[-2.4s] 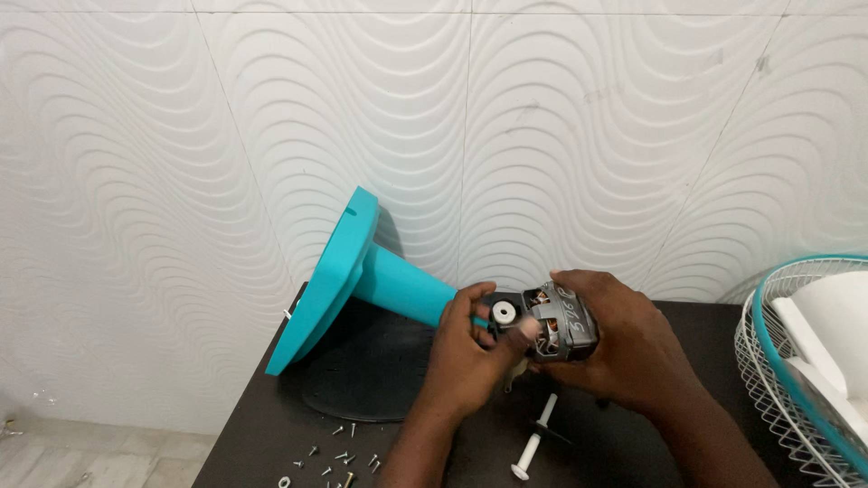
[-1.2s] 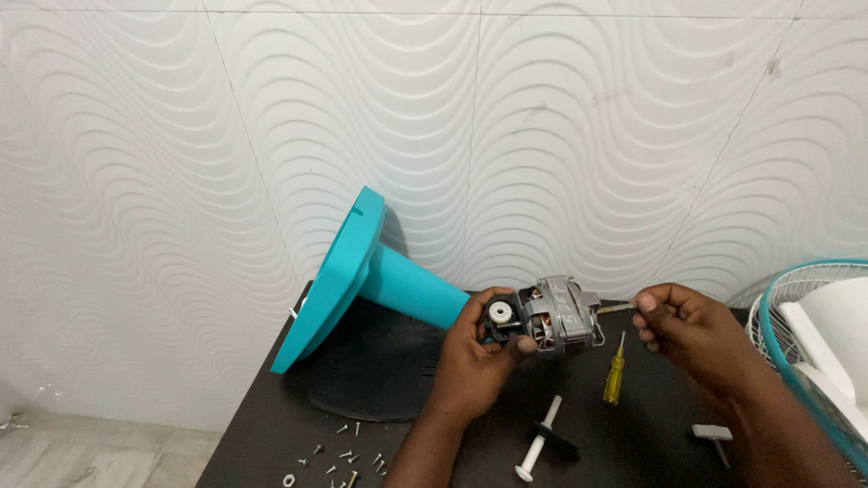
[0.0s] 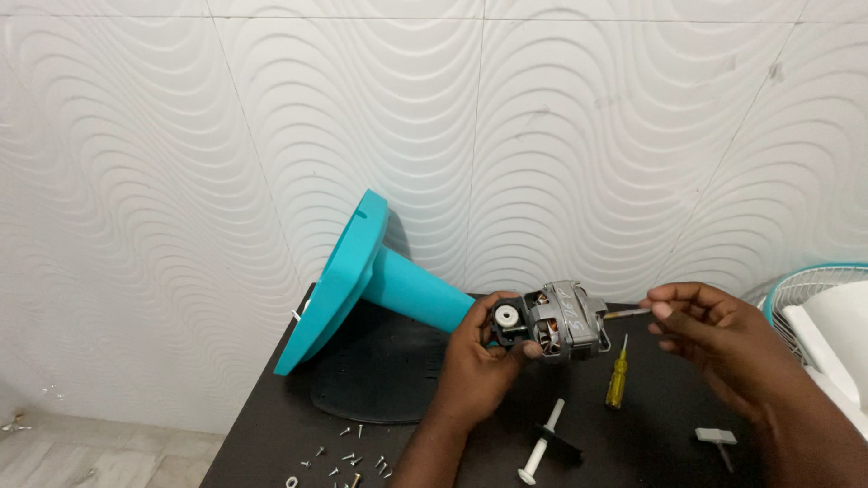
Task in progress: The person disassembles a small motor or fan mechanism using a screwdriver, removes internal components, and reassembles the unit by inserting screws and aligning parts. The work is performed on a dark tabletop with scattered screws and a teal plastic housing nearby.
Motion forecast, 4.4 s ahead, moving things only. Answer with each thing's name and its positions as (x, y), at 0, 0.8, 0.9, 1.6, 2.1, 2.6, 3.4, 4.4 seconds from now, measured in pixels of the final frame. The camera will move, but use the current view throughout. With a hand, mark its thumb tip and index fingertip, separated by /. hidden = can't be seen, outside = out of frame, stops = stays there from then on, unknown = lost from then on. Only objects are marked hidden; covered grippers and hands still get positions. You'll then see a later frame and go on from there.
grey metal fan motor: (563, 321) (564, 322) (560, 320) (560, 318) (563, 321) (564, 322) (567, 322) (568, 343)
black gearbox cover with white knob: (548, 439) (548, 439) (548, 439) (548, 439) (548, 439) (548, 439) (542, 443) (534, 297)
right hand: (665, 307)/(656, 302) (660, 285)/(648, 309) (660, 309)/(654, 308) (652, 312)/(644, 306) (681, 283)/(666, 339) (595, 402)/(649, 426) (553, 466)/(529, 440) (545, 284)/(517, 292)

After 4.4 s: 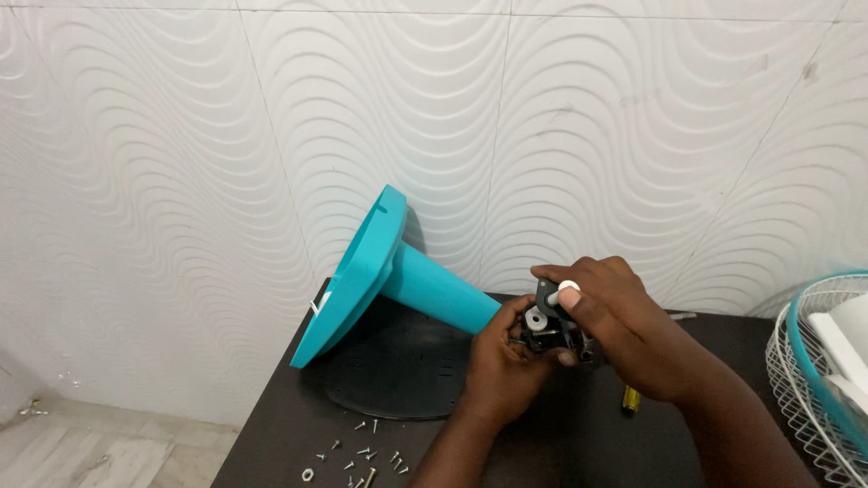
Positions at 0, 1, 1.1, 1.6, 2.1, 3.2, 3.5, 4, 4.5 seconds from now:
black gearbox cover with white knob: (555, 297) (546, 303) (545, 304) (546, 313) (546, 321) (549, 327) stops
left hand: (565, 351)/(544, 298) (570, 352)/(549, 301) (569, 353)/(551, 302) (560, 346)/(544, 299) (564, 346)/(547, 301) (562, 358)/(530, 292) (546, 347)/(534, 293) (544, 332)/(533, 313) (565, 344)/(535, 305)
right hand: (568, 284)/(537, 291) (554, 303)/(534, 291) (553, 305)/(540, 295) (551, 349)/(549, 300) (556, 349)/(549, 306) (569, 386)/(558, 312) (571, 380)/(563, 309) (568, 379)/(568, 314) (562, 375)/(569, 318)

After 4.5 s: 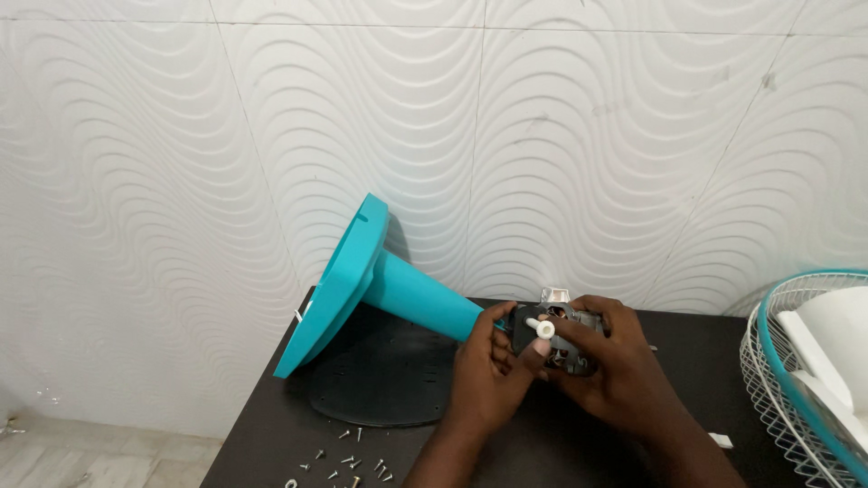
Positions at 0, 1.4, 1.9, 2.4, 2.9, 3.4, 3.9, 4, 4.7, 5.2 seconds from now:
black gearbox cover with white knob: (533, 328) (526, 331) (526, 328) (528, 322) (519, 324) stops
yellow screwdriver: (603, 405) (603, 405) (603, 405) (603, 405) (603, 405) (603, 405) (603, 405) (612, 384) (553, 327) (314, 439)
left hand: (543, 346)/(515, 309) (544, 334)/(515, 315) (545, 332)/(515, 316) (542, 334)/(514, 306) (539, 336)/(514, 304) (537, 332)/(513, 304) stops
right hand: (542, 377)/(547, 320) (541, 380)/(546, 321) (545, 377)/(547, 324) (548, 365)/(551, 315) (533, 365)/(541, 316) (544, 389)/(546, 313) (602, 375)/(639, 376) (609, 378)/(630, 377) (622, 271)/(637, 286) (376, 431)/(361, 423)

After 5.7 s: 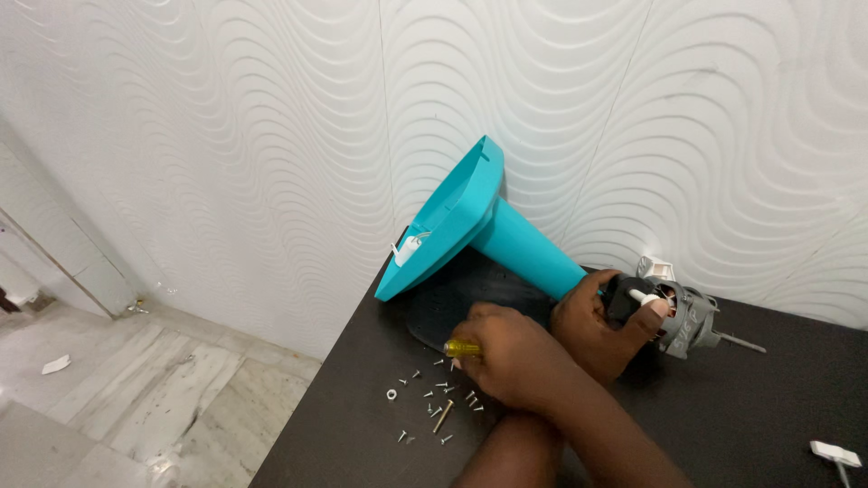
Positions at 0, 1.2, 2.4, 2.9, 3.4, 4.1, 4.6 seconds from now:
grey metal fan motor: (684, 320) (688, 322) (690, 325) (686, 321) (685, 319) (669, 327) (663, 336)
yellow screwdriver: (461, 348) (401, 385) (427, 369) (411, 395) (404, 411) (720, 280) (686, 303)
left hand: (670, 306)/(632, 296) (672, 312)/(646, 291) (677, 314)/(649, 305) (672, 309)/(643, 296) (671, 310)/(639, 292) (657, 314)/(637, 300) (652, 317)/(638, 287)
right hand: (457, 365)/(457, 355) (423, 386)/(409, 382) (427, 391)/(421, 377) (408, 432)/(403, 410) (408, 430)/(404, 417) (664, 261)/(674, 254) (666, 310)/(667, 294)

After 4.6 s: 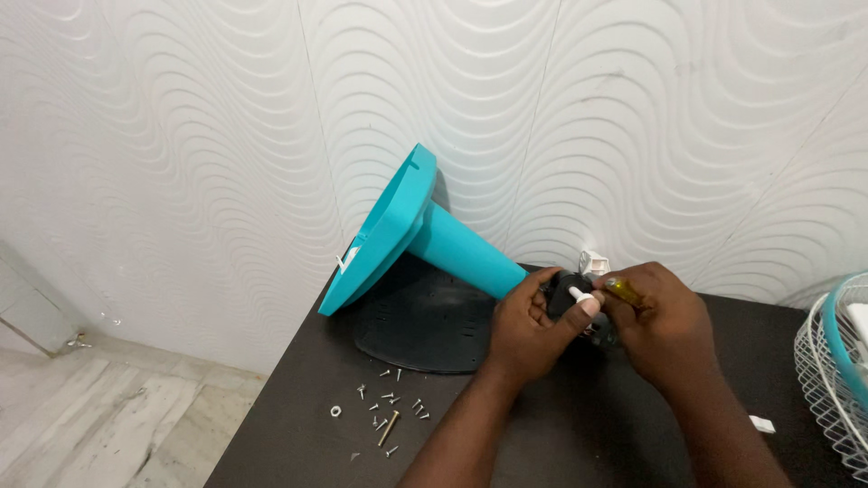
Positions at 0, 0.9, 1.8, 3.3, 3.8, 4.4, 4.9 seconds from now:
grey metal fan motor: (601, 323) (592, 282) (613, 284) (611, 279) (608, 268) stops
black gearbox cover with white knob: (571, 294) (556, 283) (556, 282) (556, 281) (562, 287) (571, 292) (570, 292)
yellow screwdriver: (621, 290) (608, 305) (559, 338) (574, 315) (611, 309) stops
left hand: (589, 306)/(578, 278) (564, 281)/(550, 276) (563, 280)/(556, 279) (563, 276)/(557, 280) (565, 273)/(556, 284) (554, 276)/(559, 285) (552, 276)/(566, 275)
right hand: (604, 298)/(604, 283) (592, 305)/(589, 289) (563, 328)/(557, 305) (576, 318)/(574, 298) (593, 297)/(592, 284) (597, 284)/(600, 273) (597, 289)/(596, 282)

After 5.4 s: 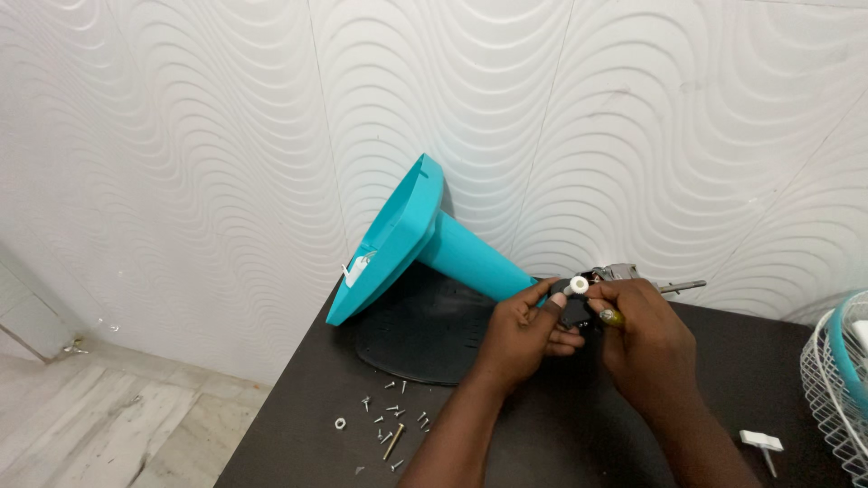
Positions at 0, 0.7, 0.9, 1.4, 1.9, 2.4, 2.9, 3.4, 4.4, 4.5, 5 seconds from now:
black gearbox cover with white knob: (575, 302) (570, 288) (571, 288) (571, 287) (569, 285) (570, 292) (573, 294) (574, 295) (573, 294) stops
yellow screwdriver: (610, 317) (577, 324) (581, 324) (581, 332) (593, 341) (625, 322) (625, 303) (633, 297) (608, 307) (607, 311) (600, 300)
right hand: (597, 300)/(598, 293) (580, 320)/(575, 304) (580, 320)/(577, 306) (570, 317)/(574, 305) (564, 326)/(571, 305) (601, 324)/(598, 305) (627, 292)/(618, 292) (613, 307)/(615, 291) (584, 319)/(598, 306) (574, 315)/(602, 311) (577, 314)/(583, 289)

